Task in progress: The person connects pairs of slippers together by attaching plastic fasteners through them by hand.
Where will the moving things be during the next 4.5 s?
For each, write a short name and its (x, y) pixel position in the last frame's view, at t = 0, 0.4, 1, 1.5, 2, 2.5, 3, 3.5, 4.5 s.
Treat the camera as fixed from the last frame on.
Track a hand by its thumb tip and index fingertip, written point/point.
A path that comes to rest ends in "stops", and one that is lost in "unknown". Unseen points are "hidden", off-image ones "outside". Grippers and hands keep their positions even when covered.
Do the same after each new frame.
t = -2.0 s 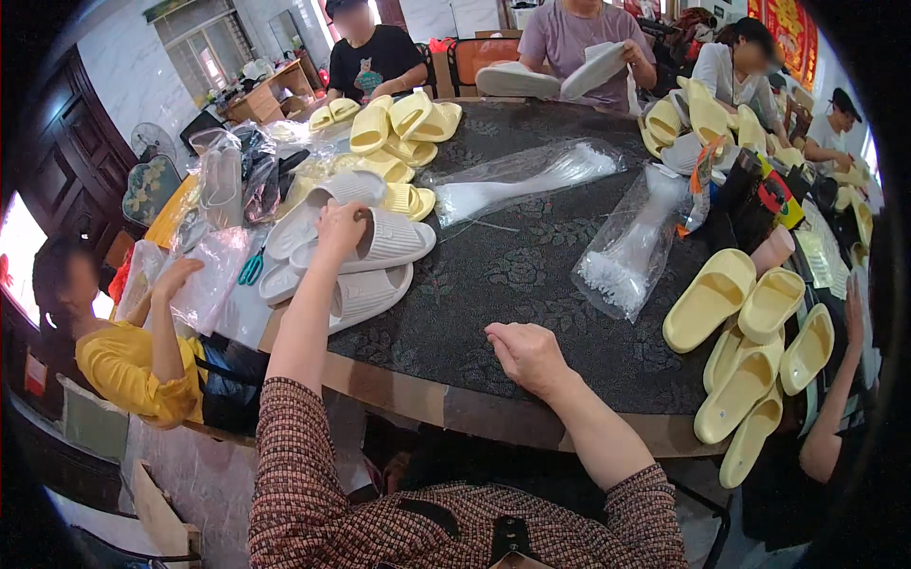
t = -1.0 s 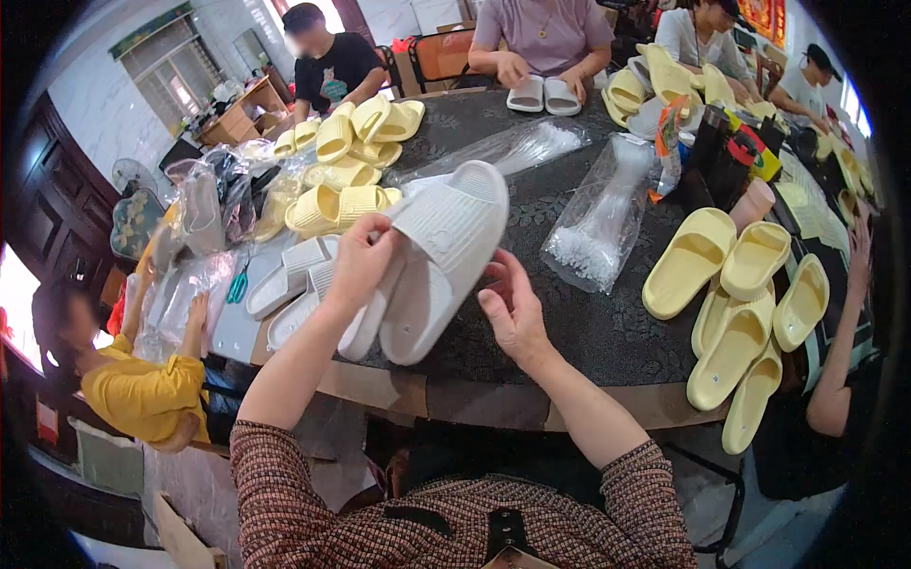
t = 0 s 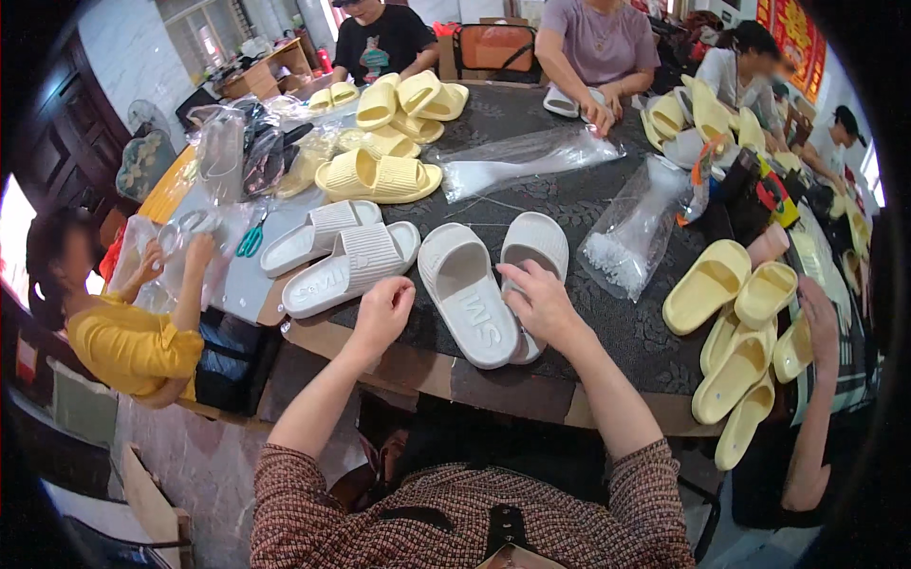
gray slipper: (467, 294) (464, 292) (595, 292) (789, 301) (787, 307) stops
gray slipper: (534, 277) (533, 270) (669, 259) (811, 346) (803, 351) stops
yellow slipper: (354, 176) (354, 176) (354, 176) (354, 176) (354, 176) (354, 176) (356, 176) (347, 151) (444, 207)
yellow slipper: (396, 179) (396, 179) (396, 179) (396, 179) (396, 179) (396, 179) (396, 183) (384, 152) (510, 258)
left hand: (410, 291)/(409, 286) (413, 307)/(413, 305) (411, 304)/(412, 302) (410, 306)/(410, 306) (413, 305)/(412, 305) (388, 201)/(383, 192) (367, 178)/(343, 165) (337, 149)/(317, 144) (444, 224)/(421, 175)
right hand: (508, 295)/(501, 268) (479, 270)/(490, 245) (617, 270)/(621, 235) (812, 289)/(825, 281) (763, 249)/(769, 236) (541, 301)/(533, 296) (550, 310)/(549, 300) (543, 305)/(543, 292) (567, 287)/(562, 268)

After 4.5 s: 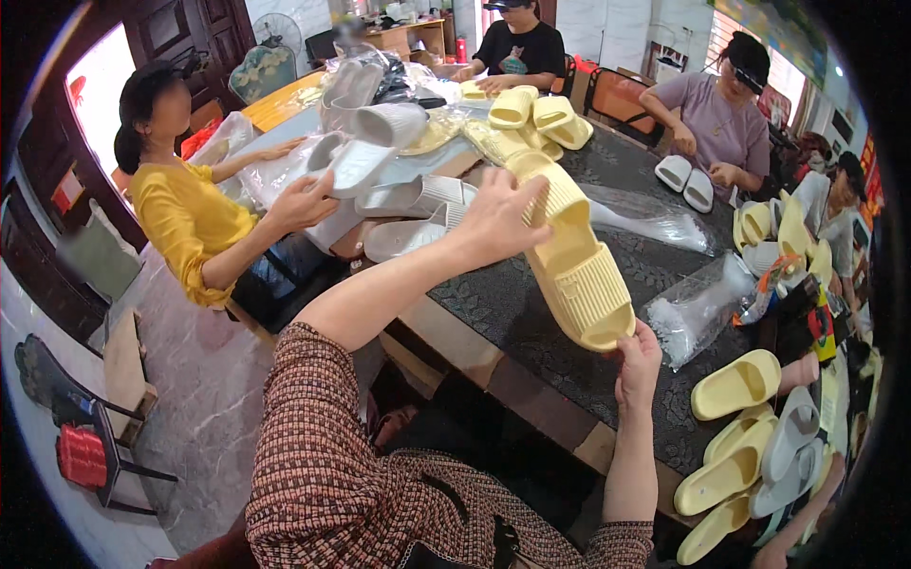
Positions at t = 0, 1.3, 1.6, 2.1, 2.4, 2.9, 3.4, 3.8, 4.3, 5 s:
yellow slipper: (552, 216) (567, 334) (555, 333) (558, 332) (555, 332) (557, 332) (557, 331) (560, 337) (579, 325) (579, 325)
yellow slipper: (584, 287) (617, 354) stops
thin plastic fastener: hidden hidden hidden hidden hidden hidden (676, 317) (596, 302) (571, 312) (530, 330)
left hand: (545, 231)/(542, 182) (574, 315)/(594, 285) (599, 325)/(602, 300) (598, 330)/(602, 303) (594, 328)/(598, 303) (592, 324)/(597, 300) (593, 323)/(596, 301) (588, 309)/(596, 287) (572, 345)/(575, 336) (521, 337)/(523, 319)
right hand: (621, 333)/(623, 316) (701, 300)/(698, 295) (661, 342)/(660, 334) (661, 335)/(663, 329) (661, 339)/(663, 333) (660, 336)/(666, 333) (671, 324)/(678, 318) (595, 328)/(604, 307) (583, 350)/(596, 329) (596, 405)/(604, 395)

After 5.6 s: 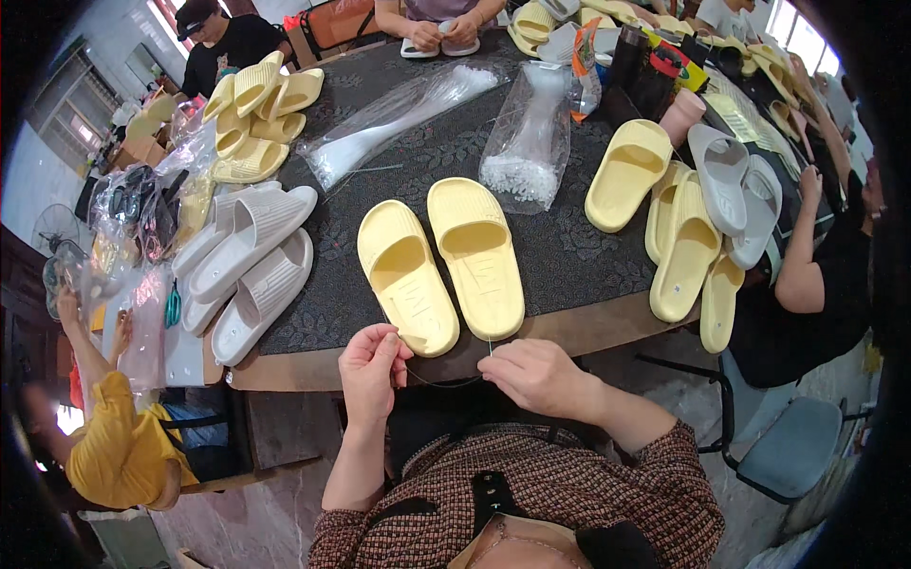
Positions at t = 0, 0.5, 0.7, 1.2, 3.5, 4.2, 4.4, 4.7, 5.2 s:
yellow slipper: (407, 277) (407, 277) (406, 280) (405, 280) (402, 293) (406, 306) stops
yellow slipper: (475, 257) (475, 257) (475, 257) (474, 259) (469, 287) stops
thin plastic fastener: (444, 383) (439, 298) (441, 301) (452, 282) (408, 213) (432, 190) (439, 192) (437, 192) (431, 205)
left hand: (391, 333)/(395, 330) (415, 292)/(404, 278) (426, 297)/(397, 269) (446, 297)/(401, 261) (455, 283)/(420, 258) (412, 206)/(412, 194) (433, 211)/(436, 208) (425, 204)/(433, 204) (416, 203)/(426, 206)
right hand: (493, 380)/(494, 370) (478, 297)/(475, 291) (473, 306)/(474, 300) (483, 287)/(483, 286) (402, 201)/(399, 202) (445, 193)/(441, 188) (447, 199)/(443, 193) (446, 197)/(443, 192) (448, 208)/(448, 208)

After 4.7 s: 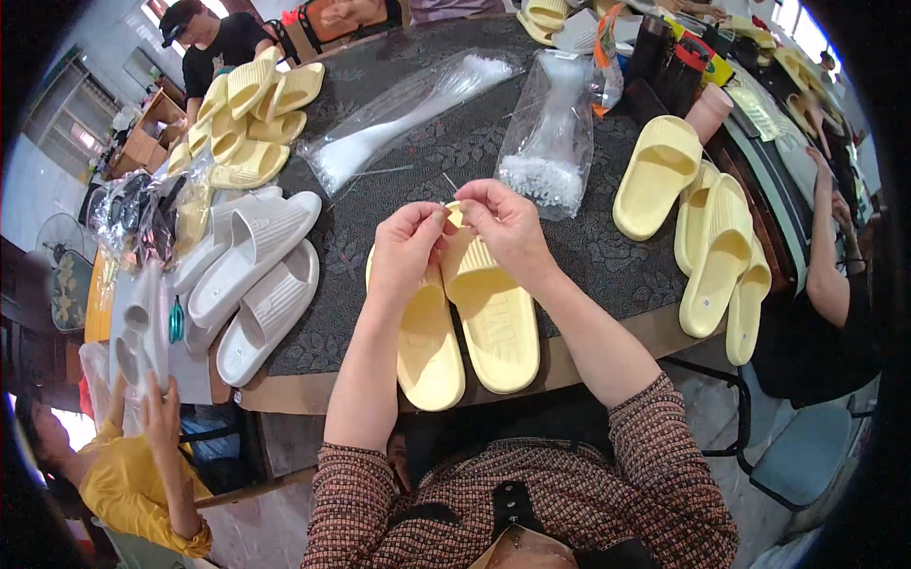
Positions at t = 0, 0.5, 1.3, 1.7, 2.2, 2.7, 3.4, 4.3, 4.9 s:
thin plastic fastener: (453, 199) (447, 215) (449, 216) (449, 215) (433, 226) (433, 223) (449, 224) (448, 233) (462, 224)
left hand: (439, 213)/(449, 213) (430, 213)/(441, 216) (431, 213)/(441, 217) (436, 217)/(444, 220) (421, 223)/(422, 226) (424, 227)/(428, 228) (439, 222)/(447, 224) (444, 234)/(443, 235) (333, 241)/(369, 283)
right hand: (464, 205)/(459, 200) (466, 218)/(465, 218) (465, 221)/(464, 221) (461, 219)/(460, 214) (448, 224)/(451, 224) (447, 224)/(451, 222) (460, 223)/(460, 222) (458, 231)/(458, 230) (462, 224)/(462, 225)

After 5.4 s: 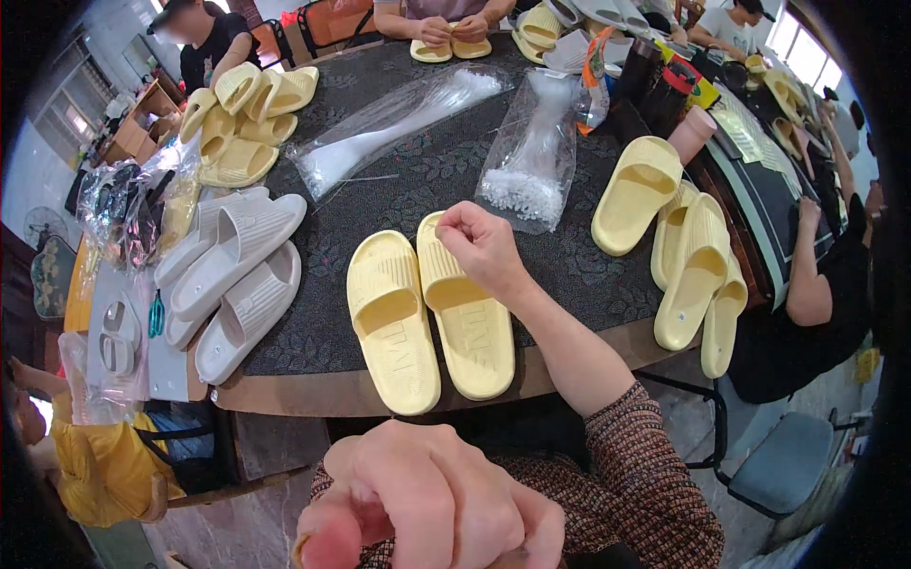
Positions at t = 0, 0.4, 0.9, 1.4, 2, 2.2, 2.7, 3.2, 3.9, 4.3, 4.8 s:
left hand: (286, 559)/outside outside outside outside outside outside (195, 454)/(289, 476) (281, 223)/(293, 236) (336, 236)/(327, 222) (341, 248)/(328, 224) (335, 241)/(331, 228)

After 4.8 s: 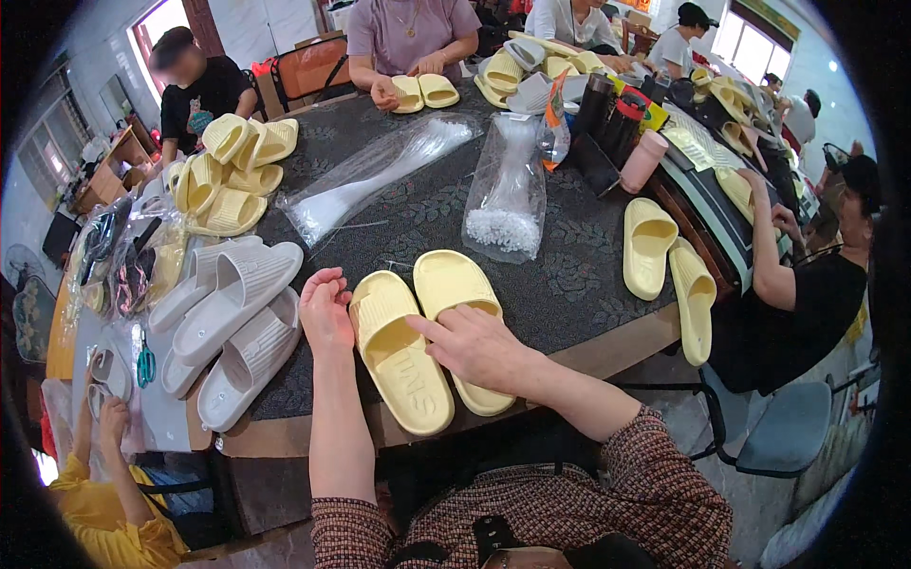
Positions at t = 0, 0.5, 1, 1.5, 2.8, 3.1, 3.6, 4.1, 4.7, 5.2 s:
yellow slipper: (401, 353) (399, 343) (464, 325) (656, 235) (630, 220) stops
yellow slipper: (465, 331) (461, 323) (532, 305) (690, 266) stops
gray slipper: (238, 302) (238, 302) (238, 302) (238, 302) (252, 292) (288, 286) (398, 344) (441, 369) (438, 356) (450, 364)
gray slipper: (198, 349) (198, 349) (198, 349) (198, 349) (195, 327) (215, 279) (314, 334) (352, 349) (361, 350) (387, 352)
thin plastic fastener: hidden hidden hidden hidden hidden hidden (465, 271) (404, 284) (421, 243) (426, 252)
left hand: (335, 284)/(330, 271) (330, 278)/(329, 267) (326, 280)/(325, 270) (345, 280)/(344, 270) (228, 269)/(224, 265) (251, 251)/(240, 260) (354, 342)/(346, 343) (404, 369)/(399, 366) (391, 346)/(380, 342) (395, 302)/(385, 299)
right hand: (437, 349)/(419, 323) (422, 343)/(422, 323) (506, 314)/(507, 307) (684, 236)/(687, 221) (477, 334)/(473, 328) (477, 337)/(474, 331) (481, 281)/(474, 265) (422, 273)/(416, 260) (432, 254)/(423, 251) (432, 262)/(429, 256)

